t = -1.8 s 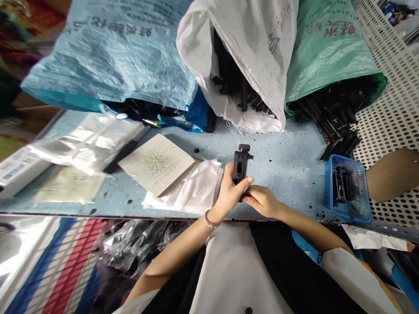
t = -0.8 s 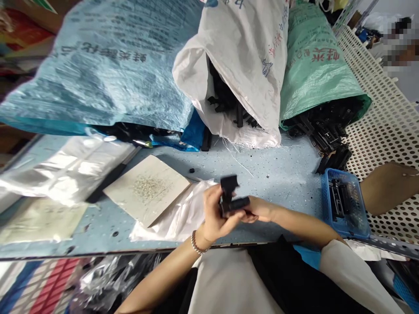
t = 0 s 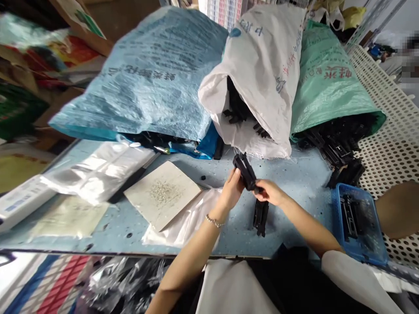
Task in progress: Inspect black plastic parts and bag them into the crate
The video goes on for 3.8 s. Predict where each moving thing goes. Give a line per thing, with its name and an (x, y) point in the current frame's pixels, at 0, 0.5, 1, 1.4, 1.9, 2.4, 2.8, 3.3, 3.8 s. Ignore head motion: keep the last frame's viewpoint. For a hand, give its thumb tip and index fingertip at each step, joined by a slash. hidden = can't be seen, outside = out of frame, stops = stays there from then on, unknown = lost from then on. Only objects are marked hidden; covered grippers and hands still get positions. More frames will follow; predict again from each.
black plastic part: (245, 172) (265, 190) (359, 217) stops
black plastic part: hidden hidden hidden (267, 161) (274, 217) (263, 222) (248, 207) (259, 222) (259, 222)
white woven sack: (257, 78) (257, 78) (257, 78) (257, 78) (257, 78) (257, 78) (257, 78) (259, 84) (261, 96)
left hand: (241, 170)/(246, 167) (260, 183)/(267, 181) (241, 120)/(236, 110) (243, 169)/(243, 153) (257, 201)/(248, 183) (249, 196)/(247, 179) (240, 199)/(237, 187) (242, 200)/(243, 189) (247, 175)/(248, 169)
right hand: (252, 173)/(254, 185) (264, 201)/(260, 197) (362, 219)/(362, 214) (282, 185)/(278, 176) (268, 186)/(263, 172) (252, 208)/(257, 209) (258, 164)/(257, 165) (274, 144)/(273, 143) (255, 154)/(249, 158)

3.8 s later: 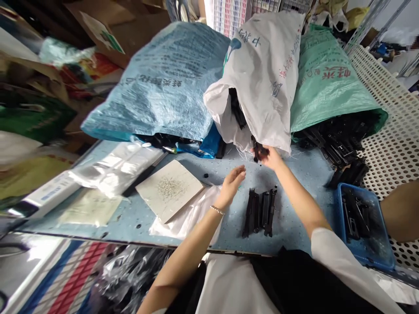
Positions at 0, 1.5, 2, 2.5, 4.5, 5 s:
black plastic part: (257, 152) (225, 189) (247, 210) hidden hidden hidden
black plastic part: hidden hidden hidden hidden (231, 207) (243, 212)
left hand: (245, 172)/(247, 167) (228, 180)/(228, 178) (241, 195)/(240, 184) unknown
right hand: (254, 152)/(248, 157) (241, 177)/(244, 181) unknown

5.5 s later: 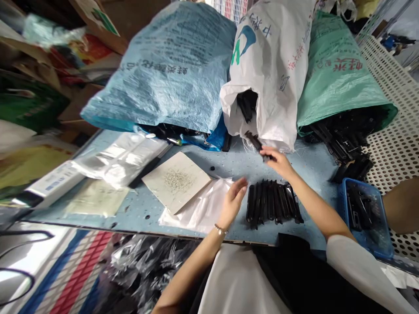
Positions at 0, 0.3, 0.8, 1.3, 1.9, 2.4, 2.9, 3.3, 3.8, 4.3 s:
black plastic part: (258, 146) (243, 190) (243, 202) (241, 210) (238, 220) (237, 200) (242, 198) (234, 194) (220, 194) (230, 199)
small clear plastic bag: hidden hidden hidden hidden hidden hidden (218, 206) (213, 204) (209, 215) (208, 209)
left hand: (246, 186)/(246, 179) (248, 183)/(250, 179) (245, 200)/(237, 180) unknown
right hand: (263, 161)/(259, 154) (262, 194)/(260, 185) (254, 195)/(255, 205) (245, 235)/(244, 228) (254, 219)/(245, 207) (240, 226)/(239, 204) (246, 213)/(240, 208) (239, 207)/(231, 204) (231, 201)/(221, 205) (234, 208)/(225, 214)

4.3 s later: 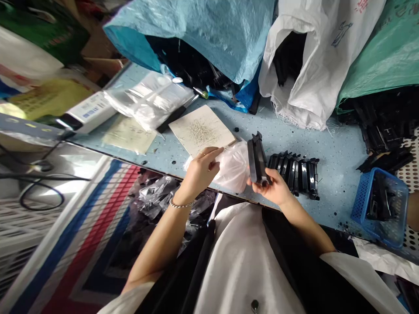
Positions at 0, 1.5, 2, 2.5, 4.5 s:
black plastic part: (257, 160) (140, 231) hidden hidden hidden
small clear plastic bag: (232, 166) (144, 233) hidden hidden hidden
left hand: (218, 162)/(227, 150) (150, 223)/(145, 227) (238, 188)/(235, 186) (241, 171)/(237, 176) unknown
right hand: (260, 169)/(250, 174) (278, 165)/(267, 157) unknown

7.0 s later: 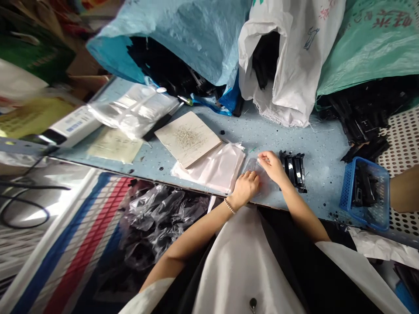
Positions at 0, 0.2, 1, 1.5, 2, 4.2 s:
black plastic part: (300, 172) (300, 172) (300, 172) (300, 172) (300, 172) (289, 168)
small clear plastic bag: (256, 174) (261, 173) (256, 174) (262, 173) (267, 172) hidden
left hand: (260, 183)/(257, 183) (255, 171)/(254, 174) (257, 161)/(250, 167) (263, 168)/(254, 172) (261, 169)/(255, 171) unknown
right hand: (259, 161)/(258, 159) (270, 168)/(271, 176) (261, 175)/(267, 177) (266, 169)/(268, 172) (278, 160)/(274, 166) (290, 177)/(280, 175)

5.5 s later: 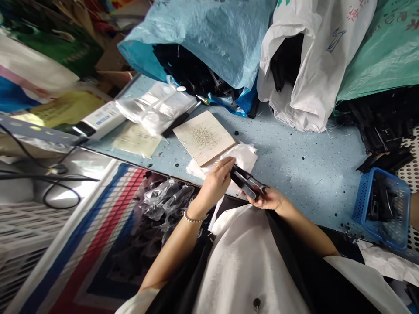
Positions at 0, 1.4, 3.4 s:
left hand: (230, 173)/(240, 160) (203, 179)/(205, 176) (295, 104)/(293, 84)
right hand: (251, 187)/(249, 190) (265, 160)/(263, 156) (304, 125)/(299, 118)

